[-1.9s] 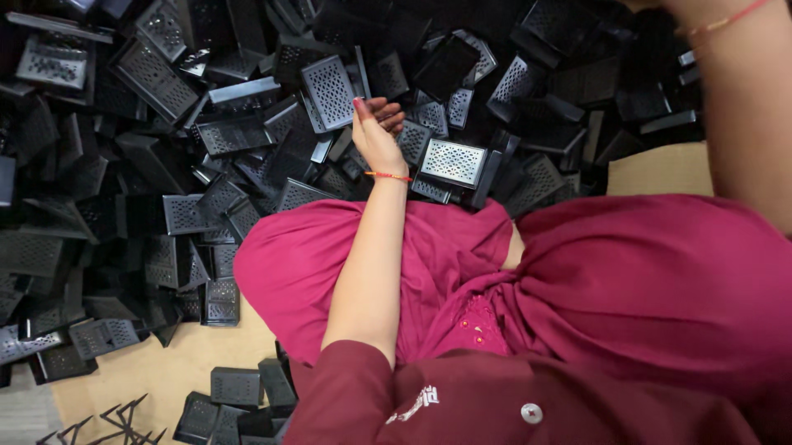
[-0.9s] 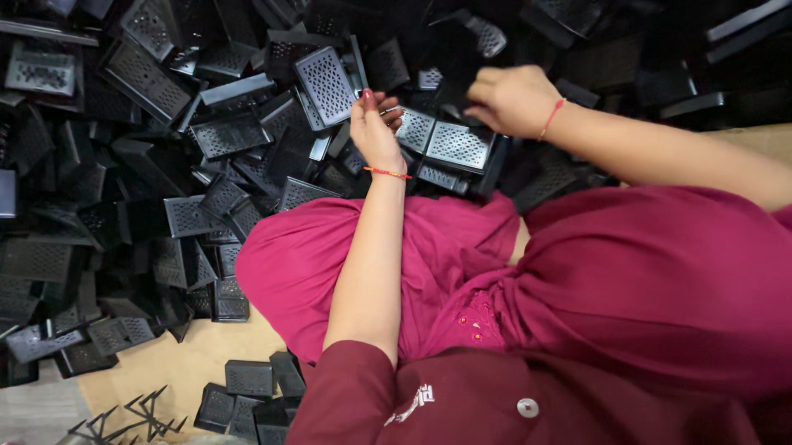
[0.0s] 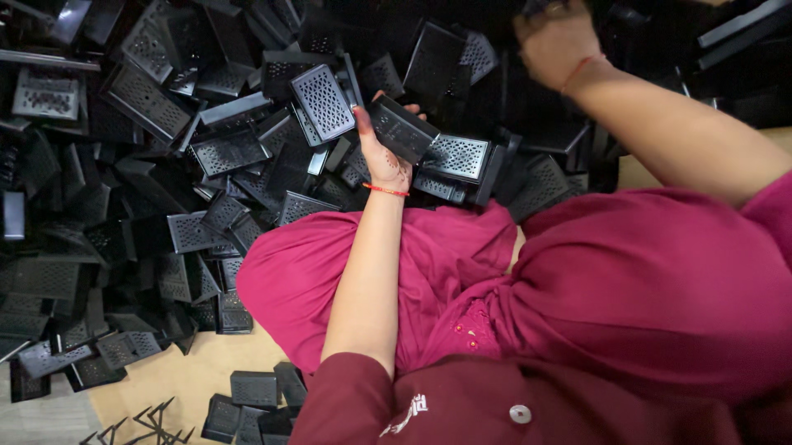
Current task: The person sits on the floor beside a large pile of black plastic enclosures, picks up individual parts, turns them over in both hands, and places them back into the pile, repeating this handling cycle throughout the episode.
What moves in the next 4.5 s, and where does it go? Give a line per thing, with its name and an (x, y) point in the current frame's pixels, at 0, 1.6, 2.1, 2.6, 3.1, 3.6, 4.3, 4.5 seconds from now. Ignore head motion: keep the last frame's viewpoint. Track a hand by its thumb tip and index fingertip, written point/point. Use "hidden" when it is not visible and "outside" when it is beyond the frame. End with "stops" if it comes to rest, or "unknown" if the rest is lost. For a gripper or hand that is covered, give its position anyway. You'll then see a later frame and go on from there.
black perforated plastic enclosure half: (401, 129) (394, 124) (390, 115) (380, 118) (382, 131) (395, 135) (409, 149) (435, 177)
black perforated plastic enclosure half: hidden hidden hidden hidden hidden hidden (499, 115) (490, 230)
left hand: (354, 112)/(384, 95) (342, 112)/(377, 87) (339, 102)/(376, 76) (330, 101)/(353, 79) (329, 111)/(353, 93) (348, 113)/(375, 97) (356, 116)/(405, 100) (378, 167)/(465, 122)

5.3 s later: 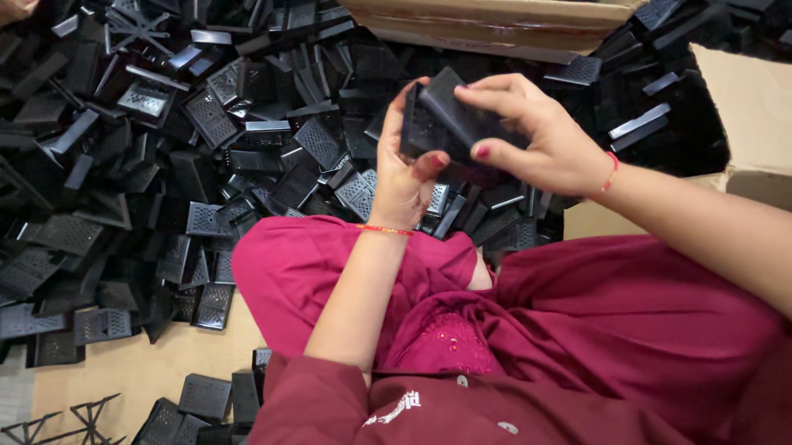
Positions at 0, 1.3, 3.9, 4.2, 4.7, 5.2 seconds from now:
black perforated plastic enclosure half: (428, 133) (441, 122) hidden hidden hidden hidden
black perforated plastic enclosure half: hidden hidden (318, 141) (318, 141) (315, 138) (368, 119)
black perforated plastic enclosure half: hidden hidden hidden hidden (416, 117) (420, 100)
left hand: (443, 159)/(422, 86) (478, 154)/(433, 85) (290, 127)/(276, 119) (314, 134)/(293, 128) (317, 132)/(315, 122) (321, 119)/(365, 89)
right hand: (476, 157)/(458, 99) (497, 145)/(464, 107) unknown

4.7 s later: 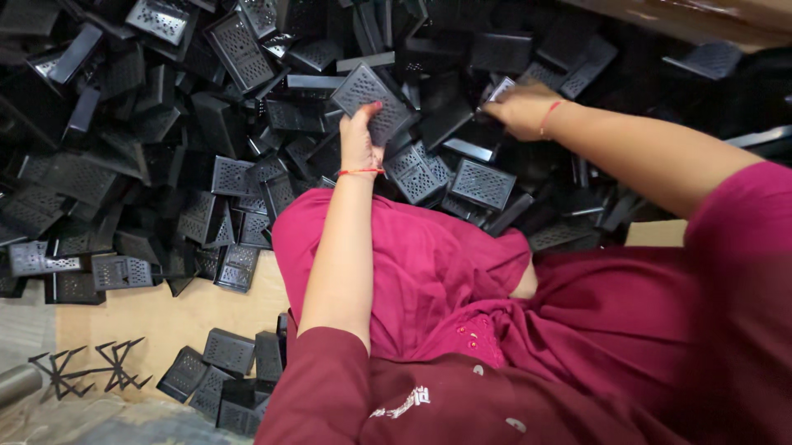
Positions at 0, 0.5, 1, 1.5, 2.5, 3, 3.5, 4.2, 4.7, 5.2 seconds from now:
black perforated plastic enclosure half: (371, 104) (472, 129) (607, 224) (669, 225) (555, 220) hidden hidden hidden hidden hidden
black perforated plastic enclosure half: (500, 95) (567, 133) (697, 251) (716, 244) (574, 220) hidden hidden hidden hidden hidden
black perforated plastic enclosure half: hidden (388, 107) (388, 107) (388, 107) (388, 107) (388, 107) (388, 107) (395, 95) (404, 102) (491, 128)
black perforated plastic enclosure half: hidden hidden hidden hidden hidden hidden hidden hidden (485, 171) (619, 173)
left hand: (379, 102)/(377, 86) (422, 133)/(486, 95) (633, 246)/(632, 150) (694, 263)/(666, 160) (522, 230)/(517, 181) (367, 110)/(361, 98) (382, 103)/(356, 89) (406, 109)/(355, 78) (390, 117)/(373, 93) (469, 130)/(458, 102)
right hand: (505, 126)/(486, 113) (604, 137)/(570, 101) (659, 279)/(761, 205) (746, 299)/(767, 229) (610, 274)/(607, 213) unknown

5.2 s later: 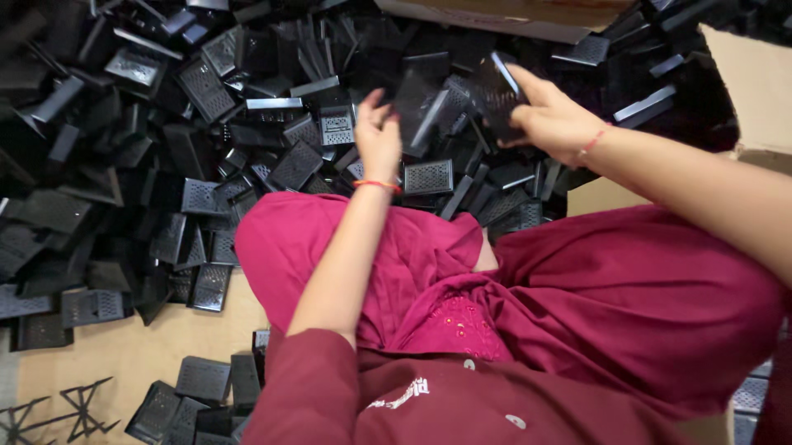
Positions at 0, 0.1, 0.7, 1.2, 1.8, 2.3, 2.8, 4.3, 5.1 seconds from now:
black perforated plastic enclosure half: (416, 109) (446, 108) (482, 112) (477, 100) (452, 100) outside hidden hidden hidden
black perforated plastic enclosure half: (497, 96) (501, 82) (515, 98) (495, 92) (458, 86) outside hidden hidden hidden
left hand: (395, 110)/(383, 88) (431, 113)/(419, 87) (477, 113)/(459, 57) (492, 131)/(458, 53) (420, 109)/(419, 56) (441, 101)/(419, 83) (462, 235)/(445, 223) (477, 314)/(472, 303) (442, 204)/(445, 200)
right hand: (506, 117)/(483, 64) (502, 109)/(493, 53) (516, 118)/(498, 56) (515, 119)/(487, 67) (500, 131)/(495, 59) (544, 41)/(546, 13) (559, 81)/(568, 74) (488, 318)/(475, 305) (470, 230)/(461, 226)

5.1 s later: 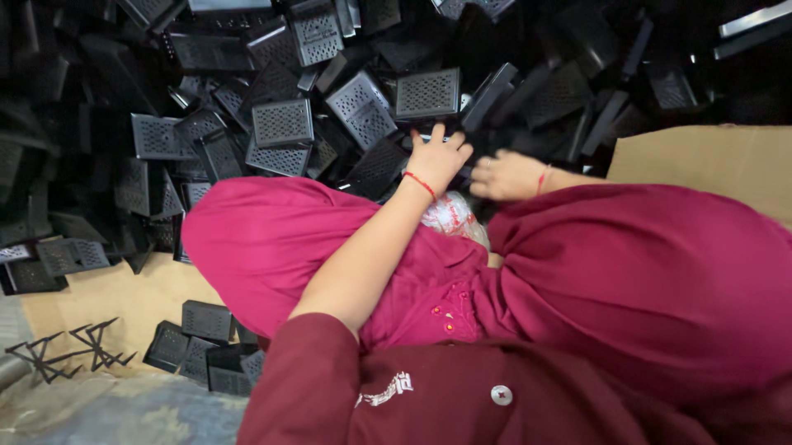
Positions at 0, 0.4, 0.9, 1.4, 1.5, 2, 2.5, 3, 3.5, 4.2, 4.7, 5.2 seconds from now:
black perforated plastic enclosure half: (436, 138) (394, 50) (383, 61) (375, 91) (370, 84) (358, 72) (353, 69) (357, 71) (355, 72) (353, 74) hidden hidden
black perforated plastic enclosure half: hidden (487, 45) (391, 57) (396, 83) (400, 79) (379, 60) (369, 55) (374, 62) (371, 62) (357, 57) hidden hidden
left hand: (458, 156)/(462, 150) (391, 72)/(388, 43) (385, 99)/(362, 23) (401, 142)/(348, 16) (404, 141)/(348, 19) (400, 118)/(342, 7) (385, 114)/(341, 10) (392, 114)/(350, 19) (391, 116)/(348, 22) (318, 77)/(324, 17) (256, 37)/(260, 2) (316, 35)/(299, 13)
right hand: (489, 191)/(479, 185) (509, 55)/(507, 46) (430, 101)/(376, 18) (430, 139)/(372, 34) (428, 124)/(376, 21) (401, 114)/(358, 31) (398, 109)/(350, 54) (397, 101)/(349, 50) (400, 103)/(351, 59) (419, 113)/(387, 57) unknown

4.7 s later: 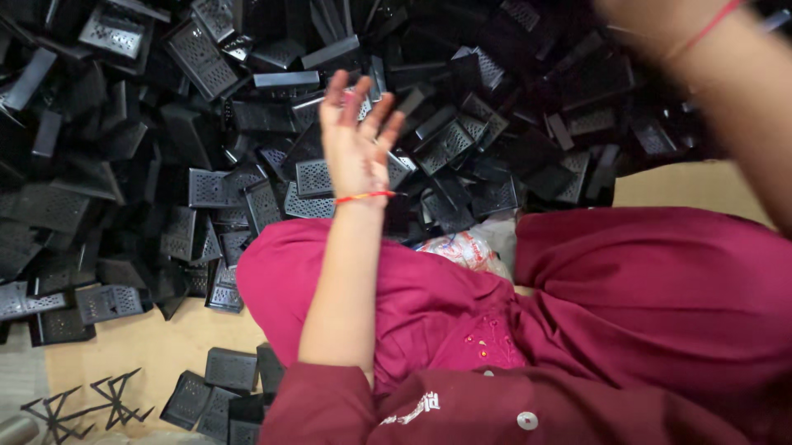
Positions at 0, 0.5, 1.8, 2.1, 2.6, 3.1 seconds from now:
black perforated plastic enclosure half: hidden hidden hidden (427, 98) (439, 122) (438, 117)
left hand: (343, 98)/(339, 75) (368, 100)/(355, 84) (409, 91)/(404, 74) (414, 104)/(419, 83) (432, 128)/(414, 85) (435, 120)/(409, 81)

